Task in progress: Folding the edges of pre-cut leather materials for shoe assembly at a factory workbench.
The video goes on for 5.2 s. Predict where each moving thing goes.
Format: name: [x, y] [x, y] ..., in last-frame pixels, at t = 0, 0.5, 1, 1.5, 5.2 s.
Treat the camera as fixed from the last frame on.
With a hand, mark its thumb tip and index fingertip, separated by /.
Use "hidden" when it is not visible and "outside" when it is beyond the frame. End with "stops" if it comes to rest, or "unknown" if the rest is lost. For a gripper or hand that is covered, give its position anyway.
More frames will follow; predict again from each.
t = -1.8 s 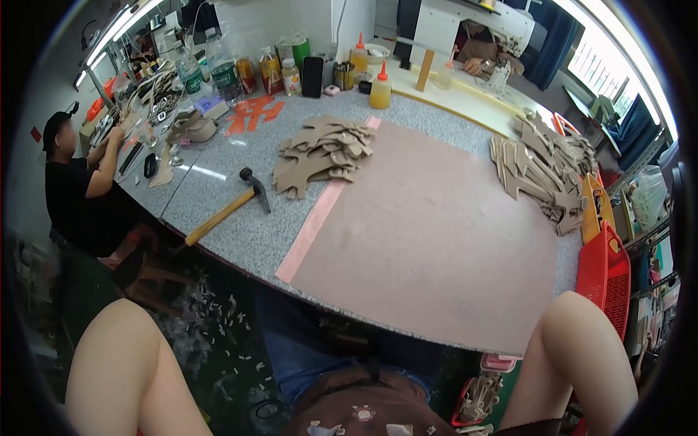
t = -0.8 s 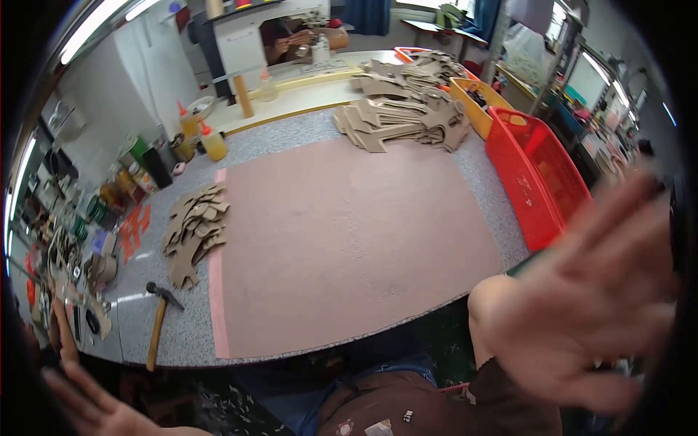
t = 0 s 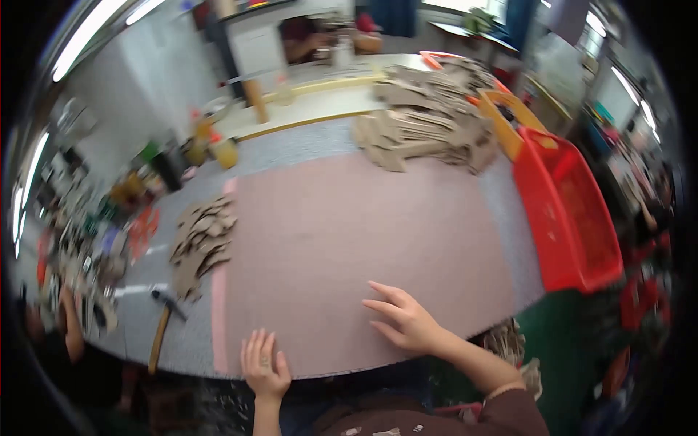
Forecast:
left hand: [280, 357]/[272, 337] [291, 349]/[285, 337] [293, 346]/[287, 334] [304, 353]/[297, 339] unknown
right hand: [377, 327]/[367, 305] [369, 322]/[354, 305] [326, 298]/[309, 280] [253, 320]/[245, 320] [267, 294]/[262, 294]

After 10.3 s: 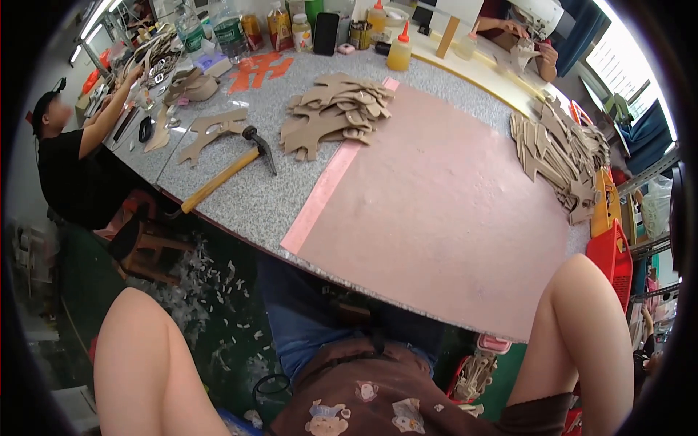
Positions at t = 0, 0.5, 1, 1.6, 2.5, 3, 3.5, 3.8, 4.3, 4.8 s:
small red basket of leather straps: [474, 378] [474, 378] [474, 378] [474, 378] [474, 378] [474, 378] [471, 376] [459, 376] [466, 393] [535, 326]
left hand: [143, 424]/[138, 426] outside unknown
right hand: [616, 360]/[628, 245] [569, 337]/[567, 244] [523, 330]/[512, 239] [377, 293]/[396, 269] [424, 349]/[421, 347] [435, 361]/[429, 362] [434, 365]/[429, 364] [414, 368]/[411, 366] [425, 417]/[436, 411] [509, 389]/[515, 375]

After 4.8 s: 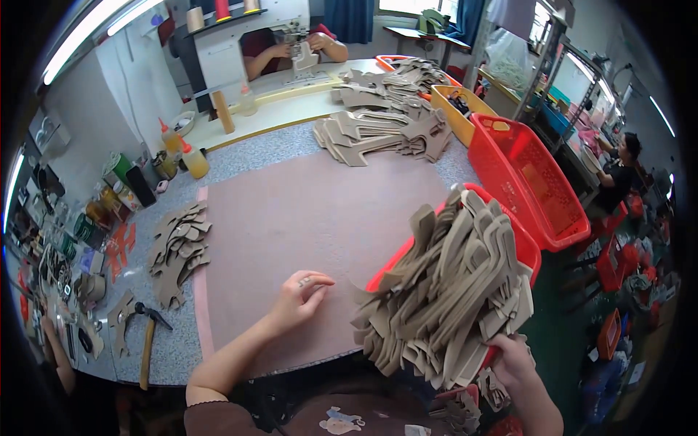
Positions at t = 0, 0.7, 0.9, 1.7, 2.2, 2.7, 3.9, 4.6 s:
small red basket of leather straps: [449, 283] [227, 155] [232, 202] stops
beige leather upper with buckle: hidden hidden hidden [247, 280] [244, 278] [221, 298] [344, 288] [363, 301]
beige T-shaped leather strap: hidden hidden hidden hidden [224, 131] [171, 267] [269, 331] [277, 325]
left hand: [324, 295]/[332, 288] [275, 344]/[274, 336] [184, 293]/[181, 283] [269, 335]/[269, 320] [276, 330]/[272, 314] [199, 307]/[193, 288] [276, 333]/[268, 333] [288, 325]/[288, 325]
right hand: [488, 341]/[486, 323] [240, 182]/[239, 189] [260, 212]/[259, 217] [239, 145]/[233, 137] [243, 133]/[243, 127] [201, 269]/[201, 258] [325, 333]/[310, 318] [338, 338]/[328, 313]

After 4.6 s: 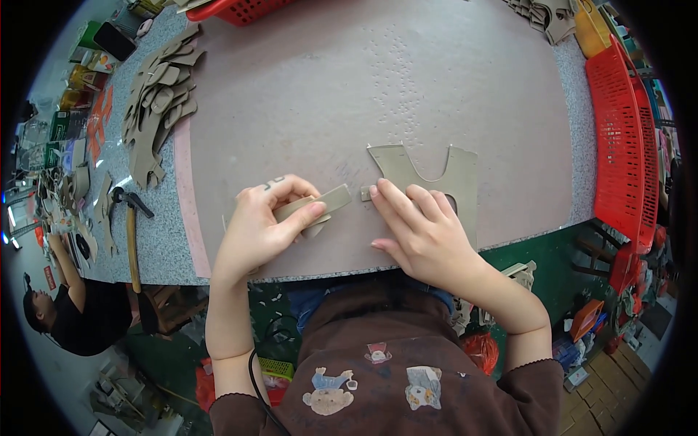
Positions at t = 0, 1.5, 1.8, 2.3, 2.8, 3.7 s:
beige leather upper with buckle: [428, 191] [431, 191] [428, 193] [408, 198] [404, 209] [470, 40]
beige T-shaped leather strap: [300, 209] [315, 199] [317, 204] [310, 212] [276, 210] [339, 22]
left hand: [316, 212]/[316, 210] [337, 201]/[330, 201] [326, 189]/[322, 177] [302, 215]/[312, 193] [324, 237]/[332, 206] [339, 120]/[349, 95]
right hand: [382, 237]/[378, 199] [377, 238]/[371, 202] [370, 225]/[366, 194] [365, 241]/[359, 212] [440, 183]/[446, 146] outside

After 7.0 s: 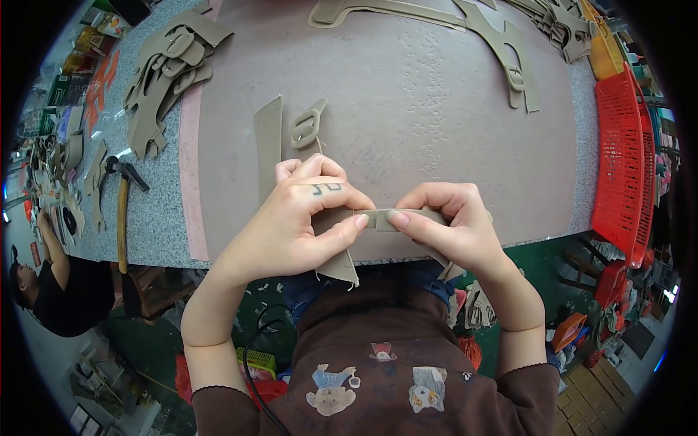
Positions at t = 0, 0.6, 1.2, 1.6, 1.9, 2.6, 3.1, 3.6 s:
beige leather upper with buckle: [286, 174] [304, 190] [384, 178] [403, 207] [406, 193] [415, 192] [420, 191] [418, 196]
beige T-shaped leather strap: [425, 223] [182, 229] [225, 207] [276, 216] [304, 196] [321, 205] [323, 205] [314, 209]
left hand: [355, 228]/[362, 220] [86, 263]/[130, 230] [259, 204]/[276, 180] [293, 213]/[302, 198] [303, 202]/[307, 190] [341, 205]/[338, 203] [344, 203]/[339, 201] [321, 217]/[308, 197]
right hand: [396, 219]/[397, 228] [353, 181]/[324, 167] [368, 191]/[385, 182] [368, 205]/[369, 186] [379, 199]/[373, 180] unknown

